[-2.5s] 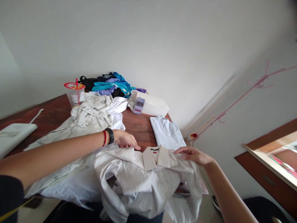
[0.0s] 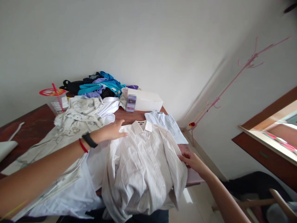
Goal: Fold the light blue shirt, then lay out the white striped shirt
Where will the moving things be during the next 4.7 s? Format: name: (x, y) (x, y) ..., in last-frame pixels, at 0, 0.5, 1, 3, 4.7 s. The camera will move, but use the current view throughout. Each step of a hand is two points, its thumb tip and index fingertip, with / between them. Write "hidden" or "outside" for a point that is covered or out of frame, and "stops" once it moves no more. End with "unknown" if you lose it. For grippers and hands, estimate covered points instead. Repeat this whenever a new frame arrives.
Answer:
left hand: (127, 133)/(123, 123) (115, 152)/(110, 155) (94, 133)/(86, 134) (123, 136)/(122, 137) unknown
right hand: (177, 155)/(179, 160) (179, 159)/(177, 157) (187, 144)/(183, 144) (193, 154)/(196, 162) (184, 137)/(187, 143)

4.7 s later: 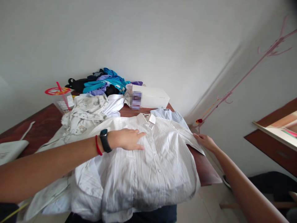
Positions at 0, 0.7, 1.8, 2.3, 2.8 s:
right hand: (193, 134)/(196, 141) (201, 153)/(195, 153) (209, 133)/(209, 133) (168, 166)/(162, 165) (171, 160)/(170, 164)

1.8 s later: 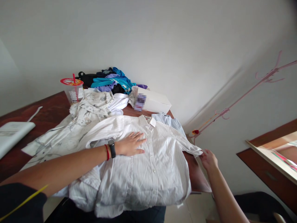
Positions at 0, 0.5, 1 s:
left hand: (145, 152)/(146, 140) (137, 117)/(143, 128) (144, 134)/(144, 140)
right hand: (205, 143)/(205, 143) (163, 168)/(158, 165) (167, 163)/(166, 166)

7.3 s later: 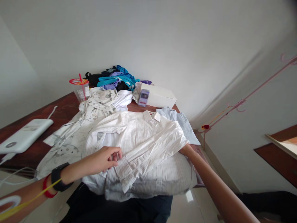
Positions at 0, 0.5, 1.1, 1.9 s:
left hand: (119, 164)/(119, 161) (117, 165)/(116, 162) (125, 155)/(120, 156) (168, 163)/(172, 150)

